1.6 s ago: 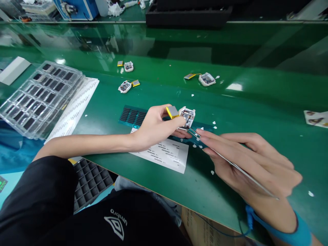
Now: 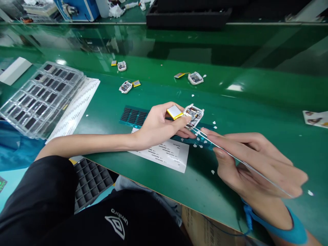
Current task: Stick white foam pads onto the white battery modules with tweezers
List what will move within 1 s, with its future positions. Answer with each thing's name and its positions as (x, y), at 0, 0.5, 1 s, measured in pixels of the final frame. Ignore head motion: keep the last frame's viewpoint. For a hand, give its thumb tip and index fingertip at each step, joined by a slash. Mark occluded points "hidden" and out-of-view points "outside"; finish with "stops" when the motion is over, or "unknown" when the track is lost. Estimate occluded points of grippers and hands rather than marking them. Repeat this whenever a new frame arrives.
metal tweezers: (240, 161) (247, 161) (246, 157)
left hand: (217, 119)/(186, 116) (203, 118)/(186, 114) (195, 115)/(183, 113)

